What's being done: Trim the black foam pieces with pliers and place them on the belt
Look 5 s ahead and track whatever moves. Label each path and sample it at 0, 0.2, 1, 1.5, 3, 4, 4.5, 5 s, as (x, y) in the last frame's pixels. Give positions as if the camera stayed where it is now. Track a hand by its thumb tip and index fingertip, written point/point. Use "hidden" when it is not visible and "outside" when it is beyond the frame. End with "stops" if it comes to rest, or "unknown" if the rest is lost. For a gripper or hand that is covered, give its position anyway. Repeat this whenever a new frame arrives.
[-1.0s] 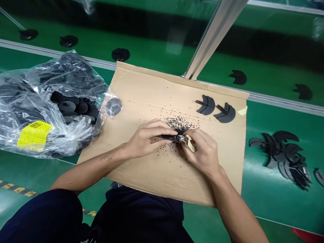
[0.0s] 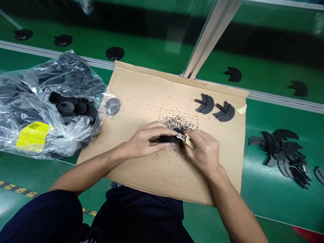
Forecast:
cutting pliers with cream handles: (185, 139) (184, 139) (194, 152) (186, 142) (186, 136) (180, 140) (197, 143) (194, 145)
round layered black foam piece: (165, 139) (165, 137) (172, 139) (173, 142) (151, 117) (144, 59) stops
layered black foam piece with stem: (233, 74) (233, 74) (233, 74) (233, 74) (233, 74) (235, 75) (227, 98) (184, 140)
left hand: (170, 143)/(179, 135) (169, 140)/(178, 133) (160, 132)/(175, 132) (162, 137)/(177, 136) (149, 100)/(156, 106) (225, 77)/(225, 76) (216, 91)/(214, 91) (119, 110)/(118, 113)
right hand: (186, 136)/(182, 135) (184, 136)/(181, 132) (181, 144)/(179, 142) (189, 138)/(182, 133) (190, 135)/(186, 131) (184, 141)/(184, 138) (199, 140)/(195, 133) (182, 139)/(183, 138)

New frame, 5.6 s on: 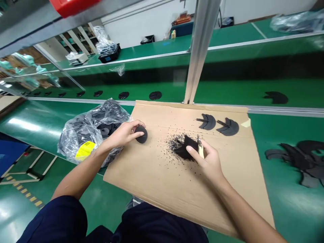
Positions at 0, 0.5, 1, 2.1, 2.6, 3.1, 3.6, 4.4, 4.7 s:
cutting pliers with cream handles: (200, 148) (197, 150) (194, 150) (195, 154) (193, 158) (191, 159) (196, 157) (195, 160) (195, 156)
layered black foam piece with stem: (187, 148) (178, 146) (170, 142) (167, 141) (165, 141) (165, 142) (164, 142) (166, 142) (166, 140)
black foam disc: (141, 134) (176, 147) (173, 148) hidden hidden hidden hidden hidden hidden
left hand: (143, 131)/(144, 127) (178, 145)/(180, 133) (177, 147)/(181, 138) (179, 150)/(180, 146) (179, 152)/(181, 144) (177, 153)/(180, 148) (177, 155)/(183, 146) (173, 150)/(182, 153) (177, 151)/(180, 146)
right hand: (186, 144)/(192, 147) (182, 148)/(185, 149) (180, 148)/(184, 149) (183, 151)/(184, 150) (181, 155)/(181, 153) (181, 155)/(180, 154) (183, 152)/(184, 150) (182, 156)/(182, 154) (185, 152)/(183, 149)

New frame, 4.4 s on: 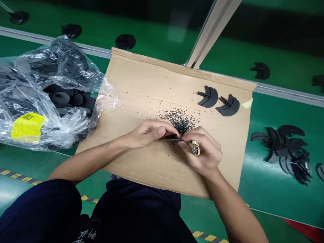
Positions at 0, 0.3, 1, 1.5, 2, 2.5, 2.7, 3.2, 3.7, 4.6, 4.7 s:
cutting pliers with cream handles: (195, 148) (195, 142) (185, 136) (186, 134) (189, 135) (195, 144) (188, 136) (188, 136) (186, 138) (184, 141) (185, 136)
layered black foam piece with stem: (170, 138) (168, 131) (169, 135) (165, 134) (168, 130) (171, 134) (171, 135) (172, 141) (173, 141) (174, 142) (170, 139)
left hand: (172, 139)/(179, 138) (173, 135)/(179, 129) (170, 137)/(180, 130) (170, 137)/(179, 130) (170, 132)/(172, 126) (162, 127)/(175, 128) (165, 131)/(176, 128) (168, 135)/(177, 134) (169, 137)/(177, 136) (168, 139)/(178, 136) (168, 139)/(177, 136)
right hand: (178, 141)/(180, 140) (182, 136)/(181, 133) (182, 132)/(180, 127) (185, 130)/(180, 127) (181, 132)/(179, 127) (182, 136)/(179, 135) (189, 132)/(182, 128) (189, 129)/(183, 127) (187, 130)/(182, 128) (183, 135)/(177, 133) (185, 132)/(179, 130)

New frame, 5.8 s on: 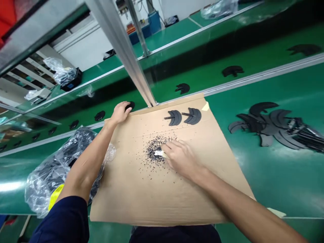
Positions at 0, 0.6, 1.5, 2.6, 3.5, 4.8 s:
cutting pliers with cream handles: (161, 154) (160, 157) (157, 163) (164, 146) (163, 148) (162, 159)
layered black foam piece with stem: (130, 106) (120, 109) stops
layered black foam piece with stem: (183, 88) (181, 89) (152, 153) (159, 152) (157, 155) (154, 158)
black foam disc: hidden hidden hidden (115, 146) (144, 154) hidden
left hand: (132, 105)/(132, 103) (177, 95)/(179, 96) (144, 157)/(147, 159) (111, 152)/(112, 146) (147, 154)/(145, 140) (146, 157)/(147, 148)
right hand: (168, 151)/(163, 151) (167, 155)/(163, 154) (155, 158)/(149, 160) (147, 148)/(159, 145) (150, 149)/(158, 149) (153, 159)/(149, 154)

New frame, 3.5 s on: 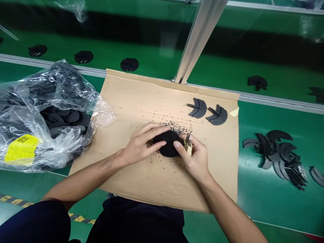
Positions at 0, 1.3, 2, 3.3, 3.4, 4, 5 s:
cutting pliers with cream handles: (188, 144) (184, 156) (184, 159) (187, 152) (196, 149) (209, 133) (178, 142)
layered black foam piece with stem: (170, 144) (165, 146) (165, 149) (163, 148) (161, 144) (164, 149) (159, 141)
left hand: (165, 142)/(172, 127) (167, 148)/(172, 137) (168, 152)/(173, 143) (168, 156)/(175, 141) (167, 147)/(173, 138) (167, 156)/(172, 145) (161, 144)/(168, 136)
right hand: (173, 139)/(177, 141) (170, 149)/(169, 145) (173, 151)/(170, 150) (172, 147)/(175, 148) (178, 147)/(184, 138) (195, 139)/(201, 117) (175, 146)/(177, 133)

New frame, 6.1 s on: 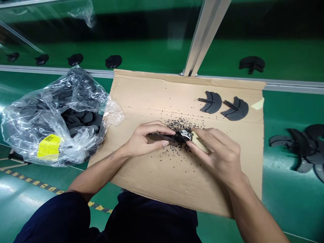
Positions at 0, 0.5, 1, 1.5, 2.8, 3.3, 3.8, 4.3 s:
cutting pliers with cream handles: (192, 138) (194, 139) (172, 157) (194, 143) (193, 143) (195, 136) (190, 142) (190, 146)
layered black foam piece with stem: (165, 138) (165, 129) (170, 139) (173, 143) (172, 143) (168, 133) (157, 41) (166, 64)
left hand: (171, 143)/(178, 133) (168, 130)/(171, 123) (167, 136)/(176, 132) (165, 138)/(178, 135) (172, 148)/(178, 139) (170, 135)/(172, 126) (155, 43)/(155, 42) (203, 73)/(200, 75)
right hand: (188, 142)/(187, 130) (189, 142)/(189, 131) (173, 156)/(173, 147) (191, 142)/(191, 130) (189, 145)/(187, 134) (192, 136)/(195, 128) (190, 140)/(190, 133) (188, 144)/(191, 136)

